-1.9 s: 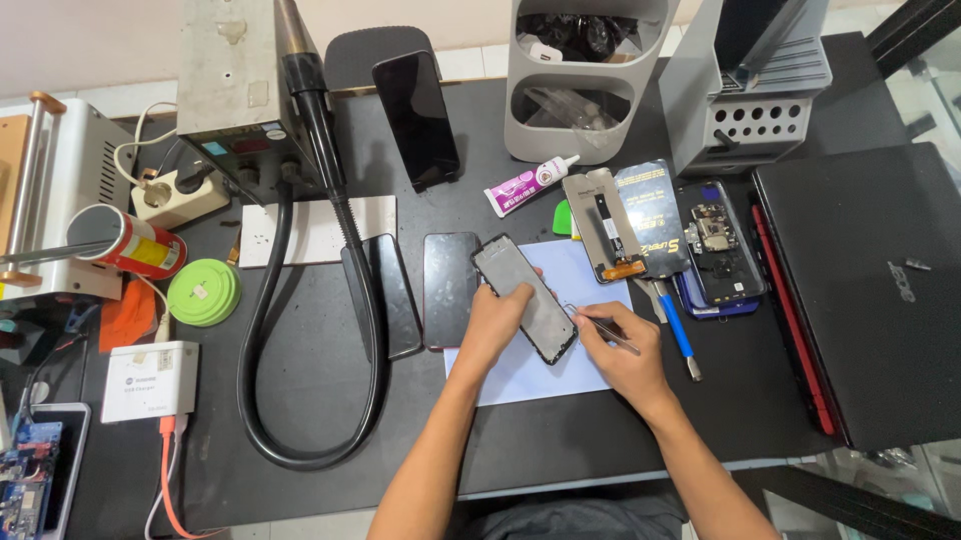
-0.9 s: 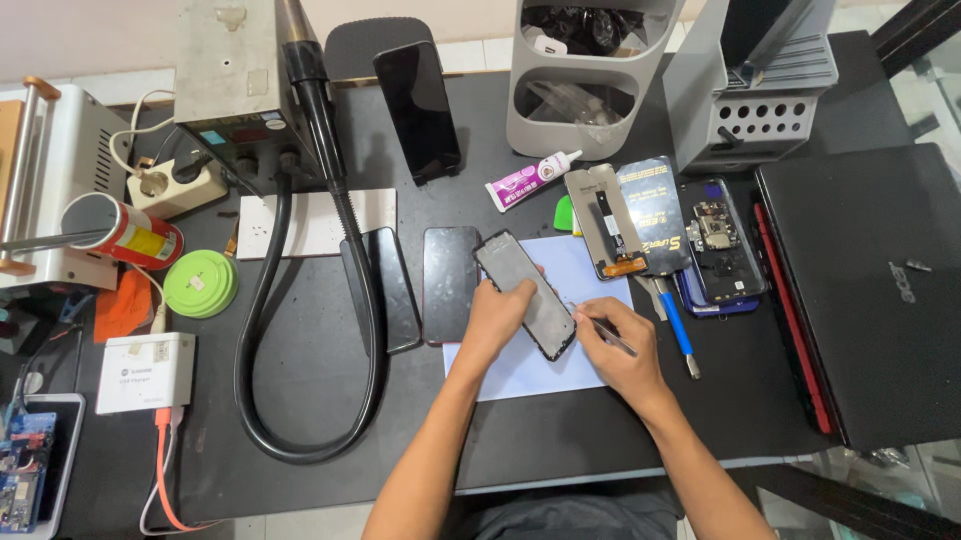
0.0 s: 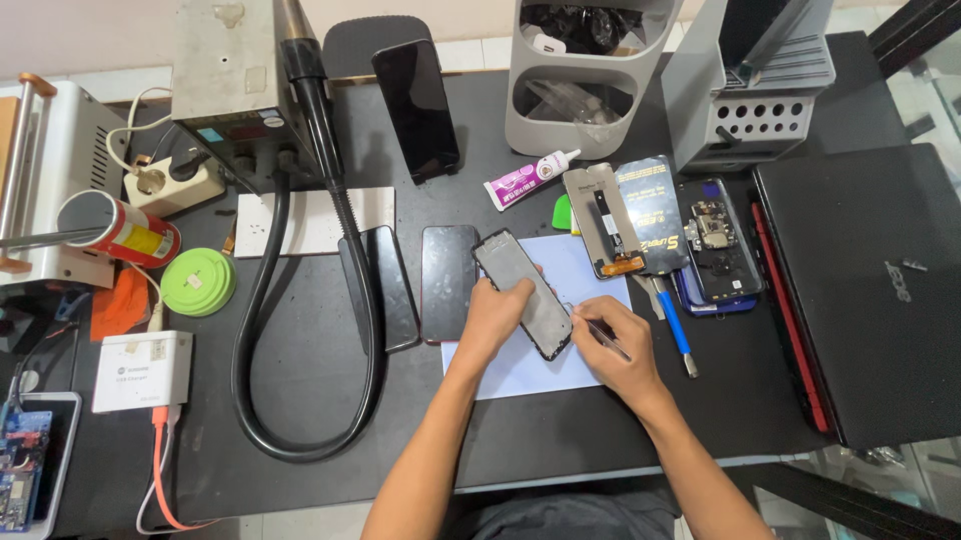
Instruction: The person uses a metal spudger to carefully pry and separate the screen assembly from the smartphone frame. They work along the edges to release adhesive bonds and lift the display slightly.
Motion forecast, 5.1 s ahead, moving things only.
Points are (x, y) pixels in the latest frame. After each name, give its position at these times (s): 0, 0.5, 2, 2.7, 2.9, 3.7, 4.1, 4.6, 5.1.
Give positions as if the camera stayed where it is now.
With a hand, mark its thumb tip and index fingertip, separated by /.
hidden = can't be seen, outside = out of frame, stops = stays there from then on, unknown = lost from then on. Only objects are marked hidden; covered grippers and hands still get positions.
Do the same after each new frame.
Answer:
smartphone frame with gray inner plate: (524, 294) (525, 295) (544, 323) stops
thin metal tweezer-like pry tool: (602, 334) (609, 320) (627, 301) (662, 332) (653, 313) (632, 352) (632, 354) (627, 356) (614, 341)
left hand: (528, 283)/(538, 273) (527, 284)/(537, 269) (539, 337)/(558, 311) (539, 337)/(561, 317) (536, 345)/(559, 322) stops
right hand: (574, 318)/(579, 315) (580, 310)/(581, 295) (630, 295)/(615, 277) (701, 314)/(647, 288) (659, 310)/(637, 296) (618, 342)/(620, 328) (621, 338)/(621, 328) (617, 340)/(614, 331) (603, 330)/(601, 321)

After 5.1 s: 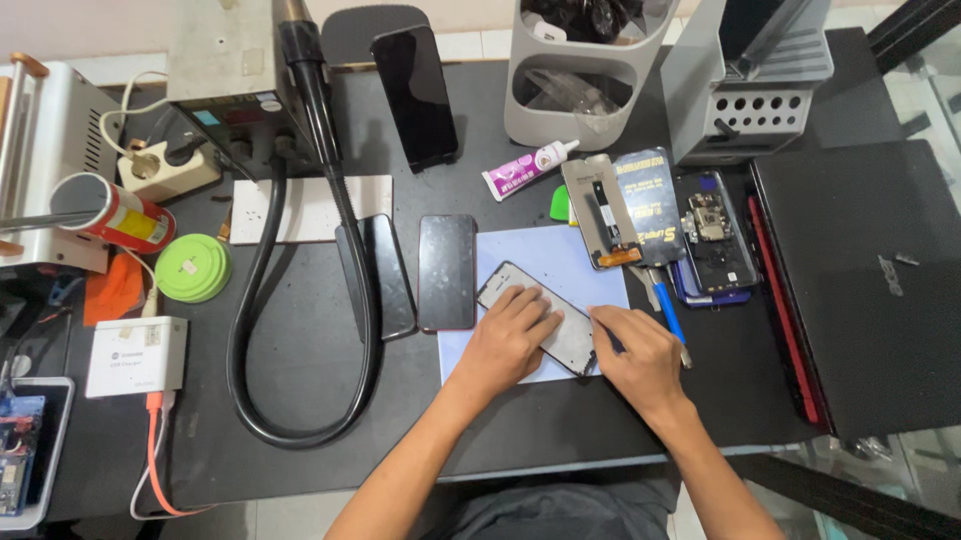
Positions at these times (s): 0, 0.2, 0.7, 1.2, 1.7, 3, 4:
thin metal tweezer-like pry tool: (610, 333) (607, 332) (604, 334) (615, 330) (602, 333) (587, 316) (580, 306)
right hand: (599, 322)/(597, 313) (597, 320)/(594, 310) (595, 326)/(592, 318) (599, 319)/(599, 309) (594, 325)/(592, 318) (582, 311)/(577, 302) (577, 304)/(575, 298)

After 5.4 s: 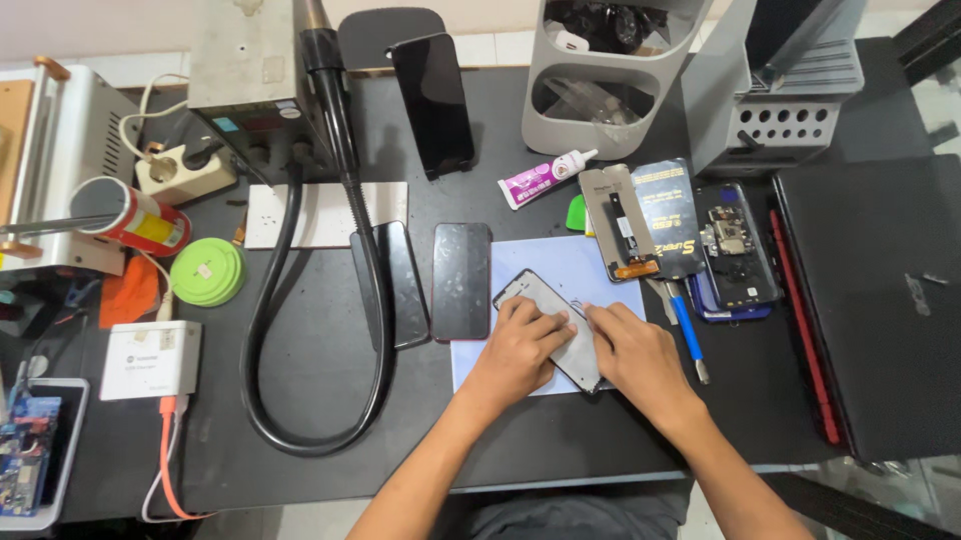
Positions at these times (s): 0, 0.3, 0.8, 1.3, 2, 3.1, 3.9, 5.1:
thin metal tweezer-like pry tool: (599, 330) (584, 318) (588, 323) (622, 352) (630, 346) (616, 351) (597, 336) (610, 342)
right hand: (595, 329)/(586, 313) (580, 316)/(570, 299) (583, 320)/(575, 305) (616, 351)/(611, 340) (613, 343)/(616, 328) (602, 342)/(602, 330) (590, 331)/(586, 323) (601, 334)/(597, 323)

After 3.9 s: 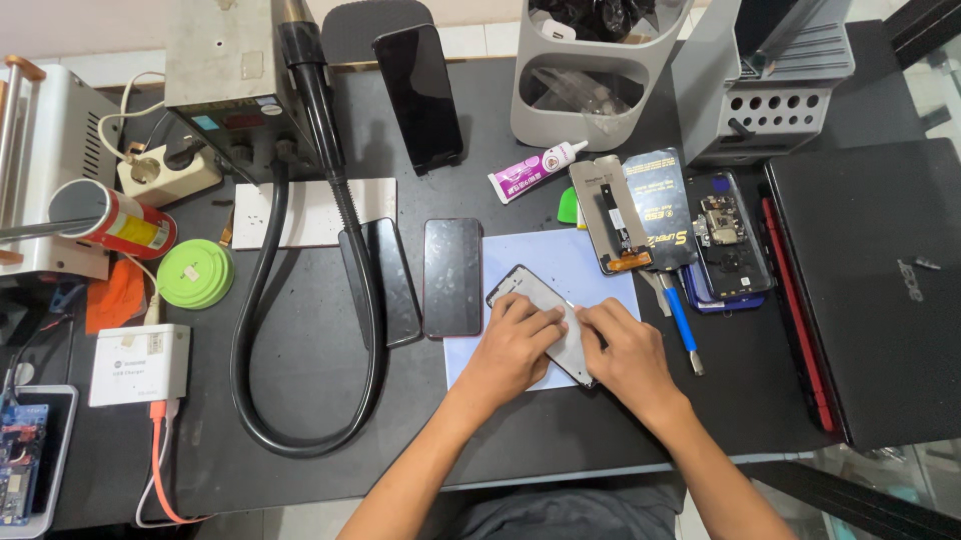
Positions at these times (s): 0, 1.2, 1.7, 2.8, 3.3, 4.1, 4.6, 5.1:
thin metal tweezer-like pry tool: (592, 328) (605, 334) (605, 294) (615, 315) (618, 337) (594, 324) (599, 329) (606, 332)
right hand: (585, 324)/(581, 316) (595, 327)/(591, 316) (591, 293)/(591, 276) (596, 326)/(606, 306) (603, 333)/(602, 314) (589, 322)/(583, 308) (593, 325)/(588, 312) (595, 327)/(591, 310)

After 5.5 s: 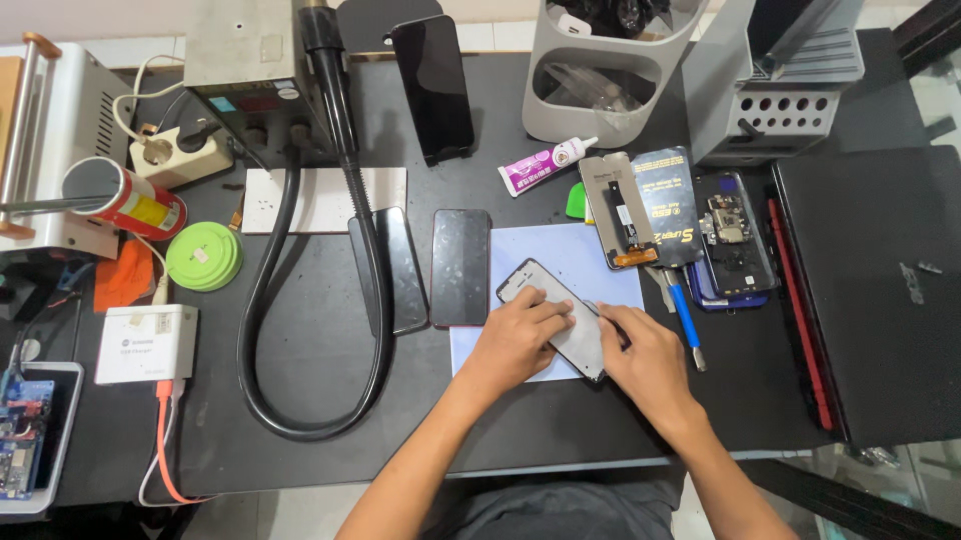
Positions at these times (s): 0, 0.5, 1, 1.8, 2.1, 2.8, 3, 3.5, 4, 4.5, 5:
thin metal tweezer-like pry tool: (616, 328) (584, 304) (601, 314) (579, 293) (585, 294) (591, 319) (593, 318) (594, 322) (597, 323) (597, 324) (592, 313)
right hand: (602, 323)/(601, 307) (577, 298)/(571, 284) (591, 316)/(589, 298) (572, 290)/(567, 277) (575, 292)/(573, 277) (584, 314)/(580, 299) (583, 312)/(580, 297) (587, 316)/(582, 303) (589, 317)/(585, 302) (591, 318)/(585, 301) (583, 306)/(579, 295)

